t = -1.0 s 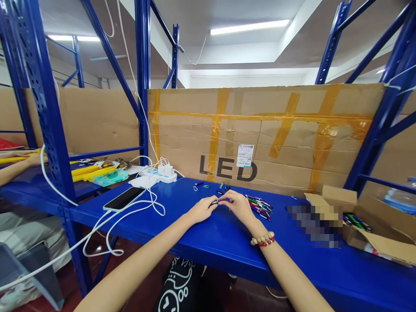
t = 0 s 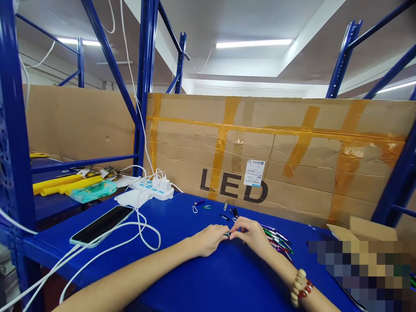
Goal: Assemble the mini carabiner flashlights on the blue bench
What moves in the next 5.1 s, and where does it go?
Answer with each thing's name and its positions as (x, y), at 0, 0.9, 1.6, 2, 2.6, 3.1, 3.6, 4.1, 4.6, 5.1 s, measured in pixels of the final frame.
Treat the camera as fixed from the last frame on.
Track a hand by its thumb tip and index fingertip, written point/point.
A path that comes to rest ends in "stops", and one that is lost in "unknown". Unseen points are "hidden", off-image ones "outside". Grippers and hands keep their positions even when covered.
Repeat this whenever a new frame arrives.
green mini flashlight: (227, 234) (232, 228) (229, 224) (231, 225) (232, 230) (231, 232) (231, 239) (232, 235) (231, 229) (231, 230)
left hand: (227, 238)/(228, 242) (232, 231)/(232, 229) (229, 229)/(233, 227) (230, 227)/(233, 228) (233, 232)/(236, 237) (233, 235)/(232, 240) (230, 242)/(230, 245) (232, 237)/(234, 240) (233, 232)/(235, 234) (233, 233)/(233, 235)
right hand: (229, 232)/(232, 237) (232, 226)/(236, 228) (229, 221)/(233, 227) (236, 224)/(234, 224) (234, 228)/(235, 230) (234, 229)/(235, 233) (232, 239)/(236, 243) (232, 234)/(236, 241) (236, 228)/(234, 230) (235, 228)/(233, 231)

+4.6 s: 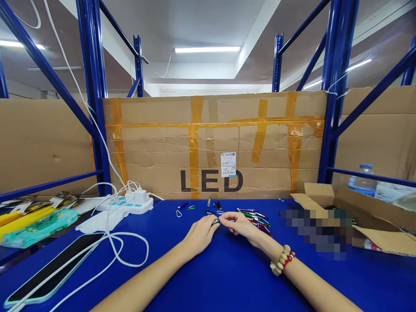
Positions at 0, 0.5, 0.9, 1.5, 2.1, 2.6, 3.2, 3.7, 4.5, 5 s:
green mini flashlight: (215, 222) (215, 223) (216, 224) (207, 214) (212, 218) (215, 219) (213, 218) (215, 222) (212, 224) (212, 223)
left hand: (218, 223)/(220, 225) (217, 225)/(219, 227) (217, 227)/(218, 227) (210, 214)/(210, 219) (215, 219)/(213, 223) (218, 220)/(219, 224) (217, 220)/(218, 223) (218, 223)/(220, 227) (218, 224)/(220, 224) (218, 224)/(221, 222)
right hand: (219, 218)/(219, 221) (218, 219)/(218, 222) (216, 221)/(217, 224) (229, 213)/(228, 216) (231, 220)/(235, 222) (224, 231)/(223, 230) (227, 231)/(226, 229) (232, 229)/(224, 226) (219, 220)/(217, 216) (218, 220)/(216, 217)

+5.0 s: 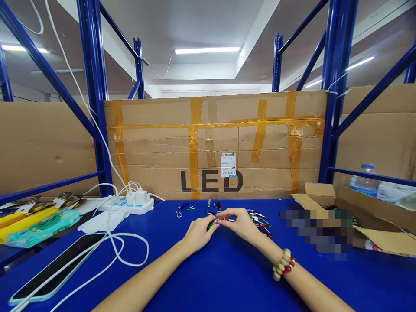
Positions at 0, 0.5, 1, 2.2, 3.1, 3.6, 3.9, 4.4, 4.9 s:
left hand: (217, 224)/(220, 222) (217, 224)/(221, 221) (217, 222)/(217, 223) (219, 223)/(218, 225) (212, 224)/(215, 224) (212, 228)/(217, 226) (212, 232)/(217, 230) (216, 227)/(216, 224) (217, 223)/(218, 224)
right hand: (217, 220)/(216, 218) (217, 222)/(213, 216) (221, 213)/(217, 209) (228, 223)/(229, 226) (214, 223)/(213, 224) (214, 227)/(212, 226) (215, 230)/(213, 229) (215, 223)/(214, 223) (216, 216)/(215, 217)

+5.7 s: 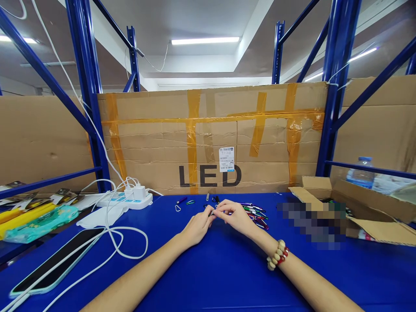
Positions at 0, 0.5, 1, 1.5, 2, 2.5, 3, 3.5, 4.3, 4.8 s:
left hand: (214, 215)/(214, 218) (217, 217)/(216, 218) (219, 219)/(216, 221) (217, 218)/(218, 219) (219, 222)/(216, 224) stops
right hand: (214, 210)/(214, 216) (232, 203)/(230, 202) (224, 217)/(223, 217) (222, 222)/(223, 222) (221, 223)/(222, 223) (219, 224)/(222, 224) (219, 224)/(219, 222) (221, 224)/(220, 223) (218, 224)/(219, 223) (222, 222)/(222, 222)

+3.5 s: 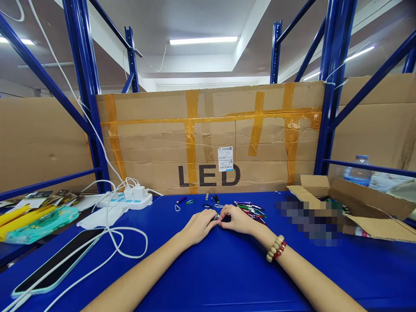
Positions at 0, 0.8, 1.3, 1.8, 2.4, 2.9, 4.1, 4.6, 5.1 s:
right hand: (220, 223)/(219, 222) (217, 223)/(218, 222) (221, 221)/(221, 221) (220, 220)/(219, 221) (219, 221)/(217, 222) (218, 215)/(218, 215) (229, 198)/(226, 193) (231, 214)/(234, 213) (232, 212)/(240, 216)

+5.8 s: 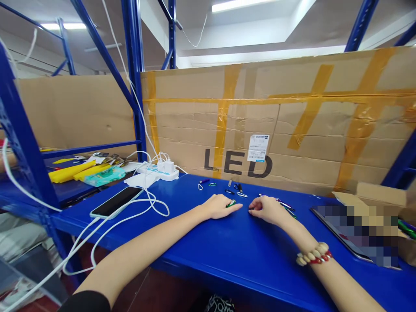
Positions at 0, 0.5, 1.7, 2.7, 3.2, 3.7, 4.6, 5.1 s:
right hand: (250, 211)/(249, 211) (243, 207)/(246, 208) (241, 209)/(238, 205) (244, 201)/(245, 201) (253, 195)/(252, 195) (251, 196)/(249, 197) (249, 197)/(247, 198) (248, 198)/(247, 199)

